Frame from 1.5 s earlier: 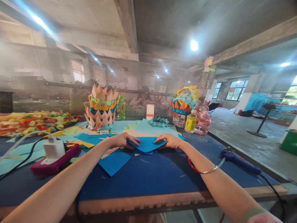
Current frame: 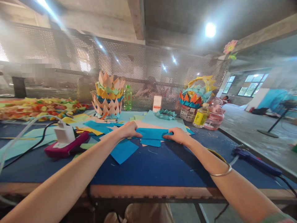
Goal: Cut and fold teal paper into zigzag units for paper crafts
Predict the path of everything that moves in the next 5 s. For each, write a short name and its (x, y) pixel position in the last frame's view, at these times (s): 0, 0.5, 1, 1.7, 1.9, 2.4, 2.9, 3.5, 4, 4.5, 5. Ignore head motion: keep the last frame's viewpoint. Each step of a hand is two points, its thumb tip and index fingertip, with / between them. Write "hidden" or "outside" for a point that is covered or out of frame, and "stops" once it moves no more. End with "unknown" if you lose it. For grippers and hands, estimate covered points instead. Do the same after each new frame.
left hand: (141, 137)/(132, 131) (140, 136)/(136, 131) (138, 139)/(152, 137) (142, 140)/(157, 139) (143, 140)/(157, 138) (141, 141)/(157, 139) (142, 141)/(154, 140) (136, 141)/(147, 142) unknown
right hand: (163, 137)/(169, 139) (163, 137)/(169, 139) (163, 137)/(169, 139) (163, 136)/(169, 137) (159, 137)/(164, 134) (166, 140)/(168, 132) (171, 139)/(171, 131) (156, 137)/(159, 137) (156, 137)/(159, 137) (162, 138)/(163, 137) (167, 125)/(165, 125)

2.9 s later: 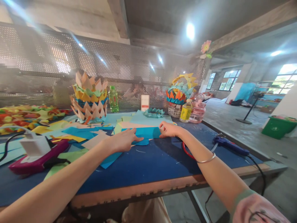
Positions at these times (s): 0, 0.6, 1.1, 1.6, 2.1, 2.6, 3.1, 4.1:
teal paper sheet: (143, 133) (138, 133) (137, 133) (136, 134) (142, 133) (140, 135) (134, 122) (128, 117)
left hand: (130, 143)/(143, 140) (123, 143)/(135, 143) unknown
right hand: (159, 137)/(159, 129) (144, 136)/(148, 136) (145, 137)/(148, 136) (151, 137)/(152, 136) (154, 124)/(152, 124) (154, 124)/(152, 123) (154, 119)/(157, 113) (160, 127)/(158, 129)

